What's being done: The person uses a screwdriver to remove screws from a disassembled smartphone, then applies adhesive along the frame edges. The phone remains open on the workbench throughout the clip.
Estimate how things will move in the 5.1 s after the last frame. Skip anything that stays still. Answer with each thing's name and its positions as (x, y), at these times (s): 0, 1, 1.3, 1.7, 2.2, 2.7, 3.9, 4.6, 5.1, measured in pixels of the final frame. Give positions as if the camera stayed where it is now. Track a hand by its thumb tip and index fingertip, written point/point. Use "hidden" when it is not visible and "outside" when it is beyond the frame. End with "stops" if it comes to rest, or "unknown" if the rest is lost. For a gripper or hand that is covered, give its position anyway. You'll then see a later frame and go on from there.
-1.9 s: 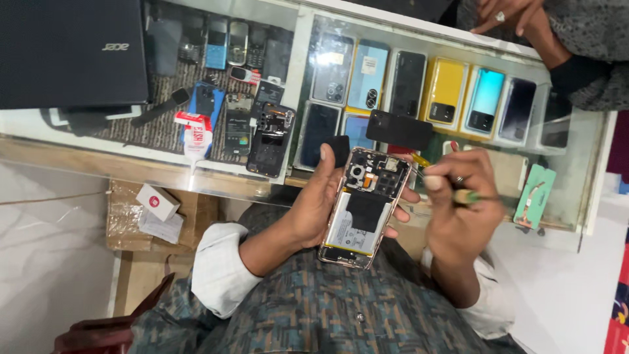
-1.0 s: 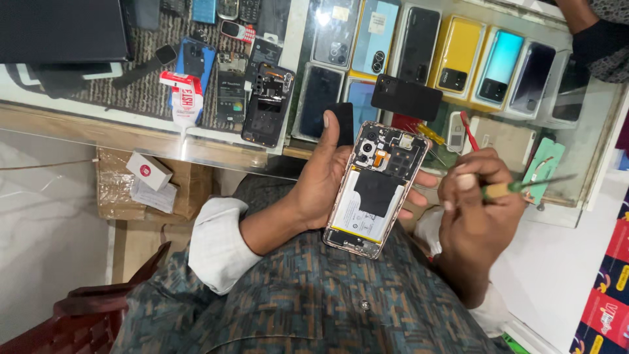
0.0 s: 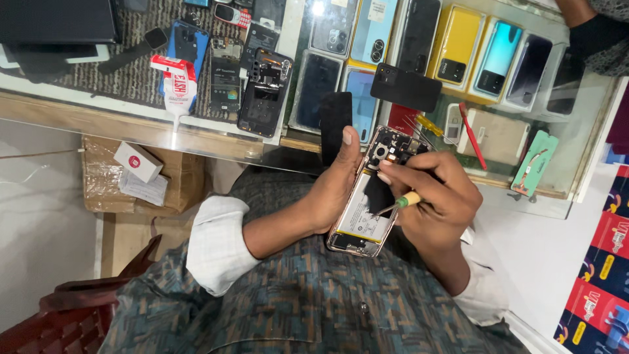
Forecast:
opened rose-gold smartphone body: (374, 194) (384, 184) (376, 146) (371, 139) (367, 141) (356, 140) (329, 136) (287, 197) (300, 153)
green and cream screwdriver: (407, 201) (468, 194) (414, 193) (406, 189) (405, 187) (394, 179) (366, 170) hidden hidden
left hand: (345, 133)/(403, 163) (398, 172)/(422, 168) (386, 150)/(401, 146) (378, 148)/(389, 132) (375, 150)/(381, 142) (359, 150)/(366, 133) (335, 148)/(338, 137) (280, 180)/(289, 172) (287, 150)/(289, 139)
right hand: (389, 177)/(389, 159) (468, 199)/(483, 186) (420, 203)/(438, 196) (412, 198)/(426, 185) (409, 195)/(427, 186) (401, 175)/(410, 175) (371, 174)/(371, 161) (436, 129)/(451, 108) (398, 97)/(408, 62)

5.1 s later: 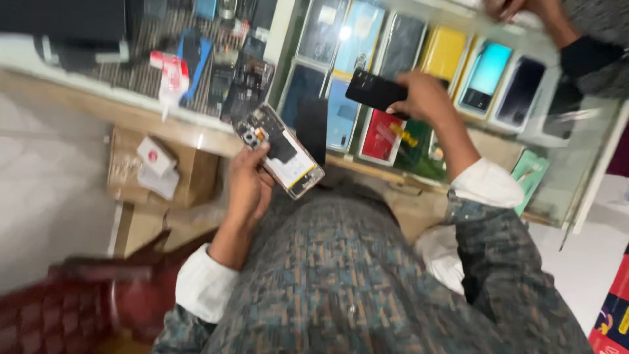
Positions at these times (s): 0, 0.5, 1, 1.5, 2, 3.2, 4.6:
opened rose-gold smartphone body: (279, 150) (310, 115) (361, 116) (369, 122) (417, 147) (288, 132) (308, 116)
black and gold phone back cover: (381, 94) (435, 132) (378, 120) (390, 130) (424, 148) (370, 137) (347, 125)
left hand: (265, 146)/(270, 137) (304, 109)/(316, 102) (341, 116)/(367, 130) (370, 137)/(386, 129) (401, 150)/(417, 144) (299, 121)/(297, 109) (311, 121)/(286, 97)
right hand: (382, 107)/(393, 75) (463, 147)/(433, 118) (358, 154)/(397, 114) (365, 164)/(401, 123) (397, 180)/(436, 144) (365, 133)/(367, 121) (364, 160)/(434, 114)

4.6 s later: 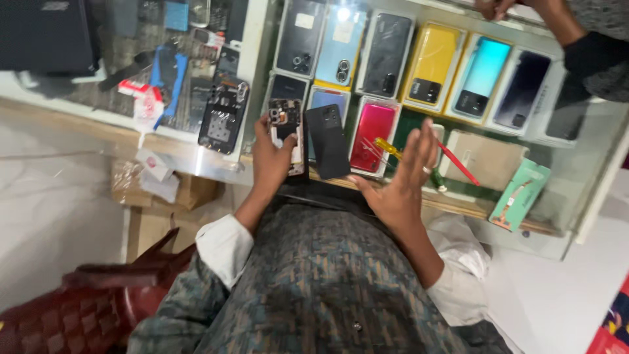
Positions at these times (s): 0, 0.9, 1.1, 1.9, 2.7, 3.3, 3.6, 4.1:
red and white adhesive tube: (146, 105) (146, 105) (123, 90) (357, 192) (477, 208) (481, 234) (488, 217) (458, 200)
left hand: (295, 134)/(268, 110) (175, 116)/(128, 90) (153, 103)/(139, 89) (334, 196)/(342, 185) (340, 192)/(340, 194) (344, 86)/(339, 67) (299, 123)/(248, 87) (294, 114)/(260, 86)
right hand: (350, 177)/(417, 133) (356, 176)/(391, 147) (328, 173)/(347, 148) (366, 184)/(344, 170) (486, 198)/(470, 186) (497, 225)/(472, 200) (502, 208)/(470, 191) (464, 189)/(433, 178)

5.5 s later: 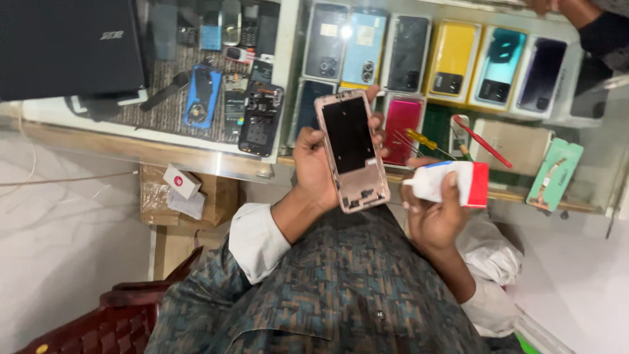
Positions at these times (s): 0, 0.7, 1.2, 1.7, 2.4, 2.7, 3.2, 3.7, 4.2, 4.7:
opened rose-gold smartphone body: (352, 150) (349, 182) (350, 171) (352, 163) (352, 168) (352, 169) (329, 177) (329, 183) (330, 188) (333, 189)
red and white adhesive tube: (449, 184) (428, 172) (418, 169) (414, 158) (415, 163) (413, 166) (419, 178) (398, 183) (391, 198) (397, 203)
left hand: (319, 134)/(377, 92) (324, 166)/(363, 148) (329, 158)/(353, 161) (336, 155)/(348, 145) (334, 155)/(368, 144) (336, 156)/(362, 145) (297, 135)/(371, 88) (293, 113)/(369, 90) (290, 119)/(373, 98) (298, 121)/(373, 99)
right hand: (460, 175)/(416, 166) (401, 153)/(373, 117) (381, 149)/(359, 100) (377, 138)/(355, 94) (376, 140)/(356, 90) (376, 144)/(356, 95) (373, 162)/(364, 121) (352, 164)/(346, 123) (350, 172)/(341, 131) (356, 178)/(348, 136)

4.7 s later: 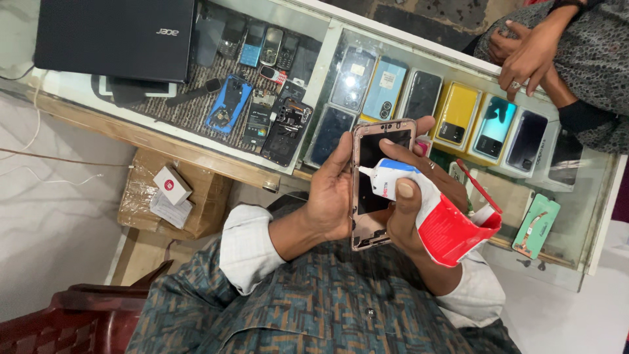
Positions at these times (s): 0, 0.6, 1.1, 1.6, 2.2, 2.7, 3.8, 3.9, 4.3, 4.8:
opened rose-gold smartphone body: (381, 184) (381, 175) (382, 172) (384, 169) (384, 166) (377, 160) (377, 154) (377, 154) (375, 155) (369, 152)
red and white adhesive tube: (432, 206) (435, 218) (433, 221) (434, 222) (435, 231) (433, 245) (431, 250) (431, 251) (431, 258) (428, 266)
left hand: (344, 128)/(412, 121) (338, 119)/(408, 120) (337, 115)/(412, 116) (340, 112)/(414, 116) (340, 110)/(414, 113) (328, 107)/(396, 111) (325, 103)/(391, 107) (325, 104)/(391, 108) (322, 105)/(391, 106) (312, 104)/(385, 99)
right hand: (403, 176)/(390, 146) (405, 191)/(386, 156) (404, 198)/(383, 164) (402, 199)/(383, 167) (402, 207)/(382, 175) (397, 218)/(380, 187) (398, 221)/(381, 190) (397, 221)/(381, 191) (396, 223)/(381, 194) (390, 235)/(375, 203)

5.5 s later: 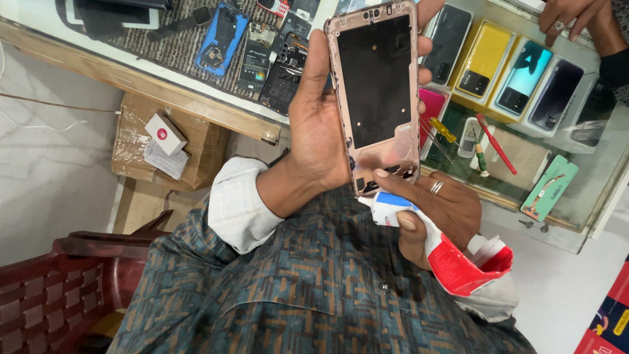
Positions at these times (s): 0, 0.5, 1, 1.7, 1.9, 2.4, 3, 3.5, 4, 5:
opened rose-gold smartphone body: (377, 98) (371, 94) (356, 92) (380, 81) (404, 90) (424, 184) (339, 138) (372, 161) (392, 166) (335, 157)
red and white adhesive tube: (438, 241) (445, 241) (493, 236) (492, 134) (514, 135) (591, 127) (426, 134) (442, 119) stops
left hand: (308, 35)/(402, 33) (299, 41)/(393, 37) (282, 36)/(376, 23) (343, 64)/(356, 59) (374, 87)/(370, 76) (412, 141)/(457, 159) (288, 81)/(376, 96) (339, 119)/(400, 132) (381, 162)/(413, 144) (306, 120)/(381, 115)
right hand: (404, 206)/(383, 171) (406, 201)/(383, 167) (473, 209)/(449, 163) (491, 114)/(474, 85) (516, 117)/(506, 88) (546, 117)/(533, 77) (402, 124)/(403, 133) (413, 147)/(424, 100) (418, 153)/(409, 122) (415, 150)/(418, 166)

